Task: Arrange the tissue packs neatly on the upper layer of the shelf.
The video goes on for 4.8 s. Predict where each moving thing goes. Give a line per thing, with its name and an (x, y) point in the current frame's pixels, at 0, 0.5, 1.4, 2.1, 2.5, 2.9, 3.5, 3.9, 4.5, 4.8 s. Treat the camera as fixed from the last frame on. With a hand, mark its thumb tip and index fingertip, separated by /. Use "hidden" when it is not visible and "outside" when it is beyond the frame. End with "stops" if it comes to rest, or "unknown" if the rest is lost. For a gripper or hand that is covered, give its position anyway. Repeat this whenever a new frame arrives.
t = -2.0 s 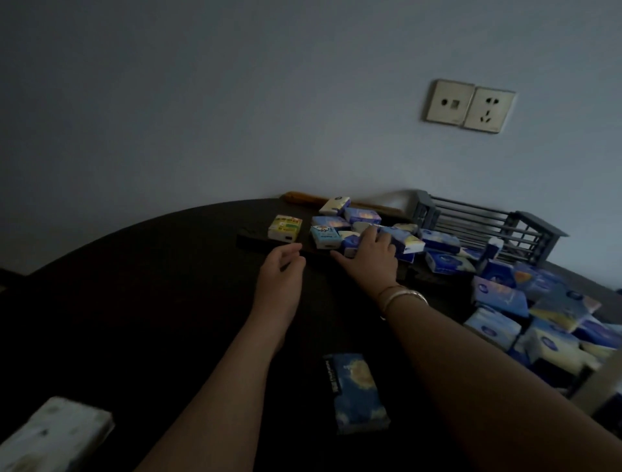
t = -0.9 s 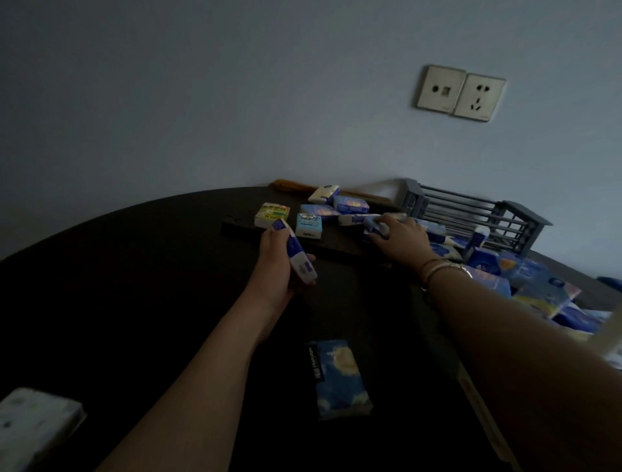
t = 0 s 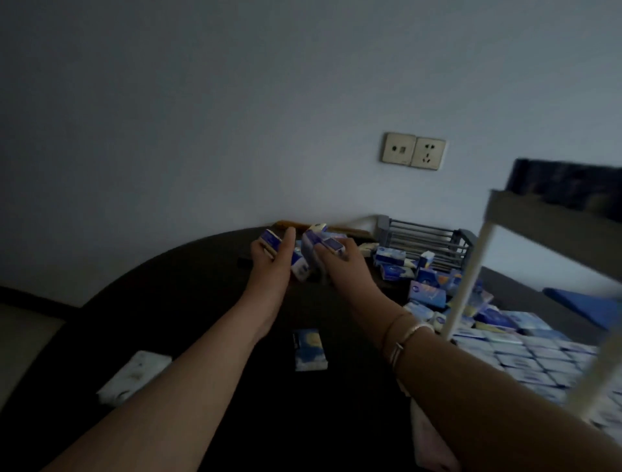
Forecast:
blue and cream tissue pack: (284, 253) outside outside outside outside outside outside outside outside hidden
pair of blue and cream tissue packs: (322, 244) outside outside hidden hidden hidden hidden hidden hidden hidden
blue flower-print tissue pack: (310, 349) (310, 349) (310, 349) (310, 349) (310, 349) (310, 349) (310, 349) (348, 381) (429, 342) (437, 334)
left hand: (294, 228)/(280, 231) outside/(477, 37) outside outside outside (270, 370)/(300, 324) (344, 399)/(333, 343) (365, 421)/(364, 385) (443, 336)/(432, 330) (458, 332)/(450, 335)

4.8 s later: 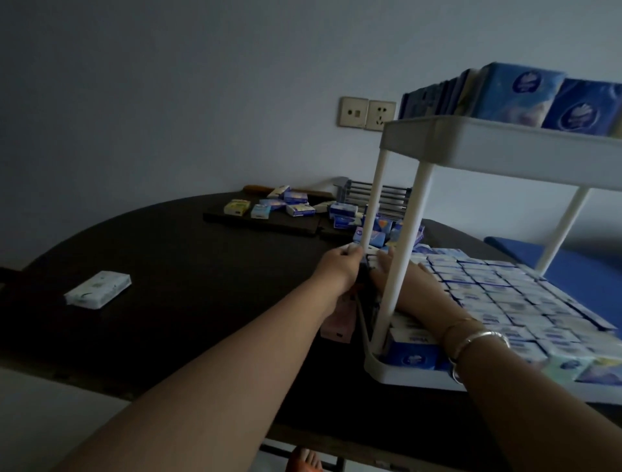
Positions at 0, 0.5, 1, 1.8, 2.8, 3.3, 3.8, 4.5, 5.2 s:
blue flower-print tissue pack: (354, 253) (357, 267) (369, 265) hidden hidden hidden hidden hidden hidden
white patterned tissue pack: (98, 289) (98, 289) (98, 289) (98, 289) (98, 289) (138, 287) (186, 284) (301, 282) (347, 269)
small turquoise tissue pack: (260, 211) (260, 211) (260, 211) (260, 211) (256, 212) (238, 263) (234, 290) (321, 285) (358, 268)
left hand: (360, 242)/(361, 251) (359, 251)/(365, 258) (382, 257)/(357, 258) (267, 257)/(265, 269) (225, 236)/(225, 232) (146, 282)/(127, 257) (187, 287)/(199, 261) (340, 315)/(324, 262) (376, 279)/(371, 246)
right hand: (367, 270)/(372, 247) (364, 267)/(370, 254) (371, 271)/(376, 252) (366, 270)/(367, 289) (252, 225)/(255, 205) (232, 256)/(236, 250) (223, 286)/(237, 276) (328, 249)/(319, 284) (370, 280)/(381, 263)

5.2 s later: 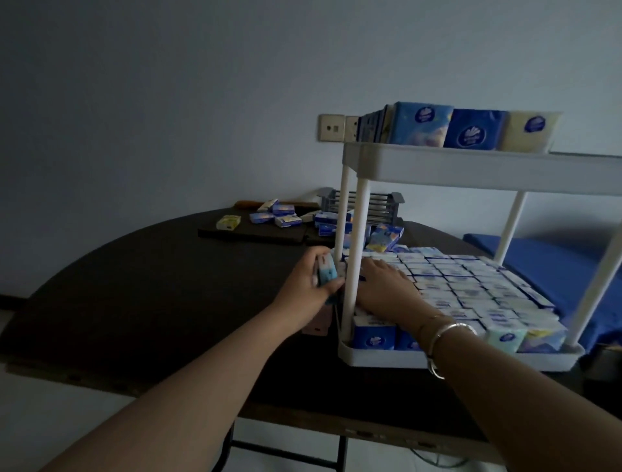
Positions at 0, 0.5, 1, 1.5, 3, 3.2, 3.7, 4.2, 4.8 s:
left hand: (342, 277)/(338, 249) (351, 276)/(349, 245) (339, 293)/(350, 268) (350, 289)/(356, 270) (341, 304)/(331, 263) (342, 302)/(348, 280) (278, 296)/(295, 281) (205, 239)/(212, 229) (256, 218)/(260, 203)
right hand: (340, 279)/(352, 264) (347, 276)/(340, 266) (352, 278)/(344, 261) (357, 276)/(354, 261) (364, 292)/(359, 273) (361, 289)/(358, 271) (348, 279)/(354, 288) (254, 238)/(258, 231) (270, 219)/(281, 200)

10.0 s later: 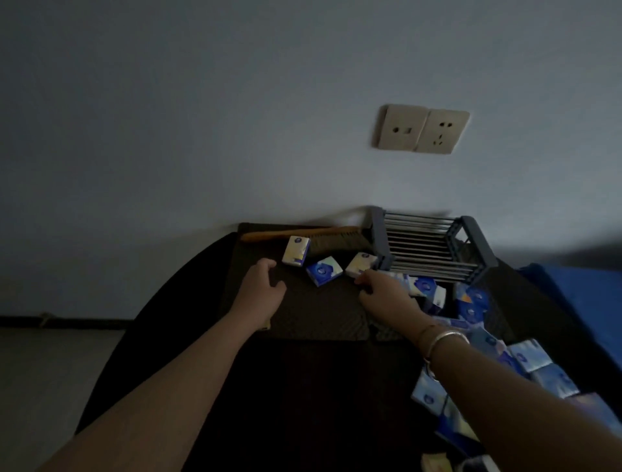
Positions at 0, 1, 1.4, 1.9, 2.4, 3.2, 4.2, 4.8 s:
cream tissue pack with blue sides: (296, 251) (306, 271) (290, 269) (306, 241) (553, 238) outside outside outside
dark blue and white tissue pack: (325, 271) (319, 257) (302, 267) (320, 248) (592, 242) outside outside hidden
cream tissue pack with blue sides: (361, 265) (361, 265) (352, 267) (331, 241) (600, 234) outside outside hidden
left hand: (282, 277)/(274, 255) (321, 238)/(325, 255) (309, 251)/(302, 252) (331, 255)/(307, 205) (601, 300)/(545, 226) outside outside (465, 328)/(464, 308)
right hand: (362, 291)/(357, 280) (314, 266)/(319, 247) (351, 266)/(349, 249) (333, 238)/(327, 240) (573, 246)/(571, 266) outside outside outside/(588, 296)

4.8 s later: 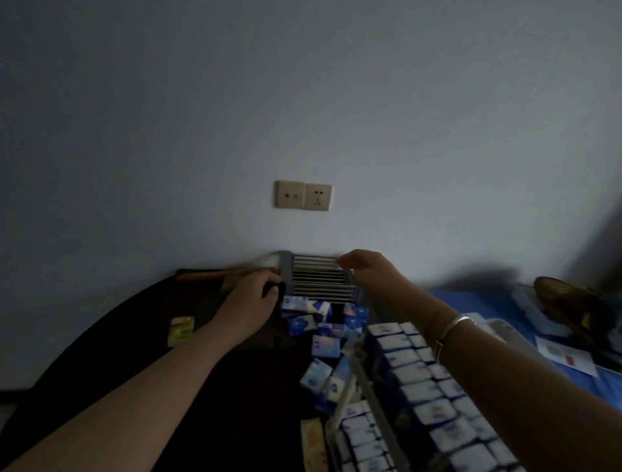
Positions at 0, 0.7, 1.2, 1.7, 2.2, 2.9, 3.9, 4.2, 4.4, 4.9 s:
light blue pastel tissue pack: (294, 304) (294, 304) (297, 307) (272, 322) (264, 257) (496, 297) (586, 412) (549, 427) (555, 437) (555, 437)
pair of light blue tissue packs: hidden hidden (323, 323) (310, 309) (308, 284) (524, 289) (578, 388) (543, 405) stops
left hand: (274, 285)/(280, 278) (270, 299)/(272, 282) (293, 316)/(292, 300) (266, 331)/(262, 313) (276, 278)/(274, 262) (535, 331)/(522, 287) (502, 377)/(481, 337) (505, 380)/(488, 340) (508, 382)/(495, 344) (479, 344)/(476, 320)
right hand: (358, 279)/(338, 266) (313, 302)/(320, 295) (324, 308)/(328, 309) (309, 299)/(315, 300) (329, 269)/(328, 269) (528, 285)/(513, 290) (619, 428)/(573, 377) (570, 461)/(523, 397) (564, 372)/(544, 380) (548, 330)/(522, 341)

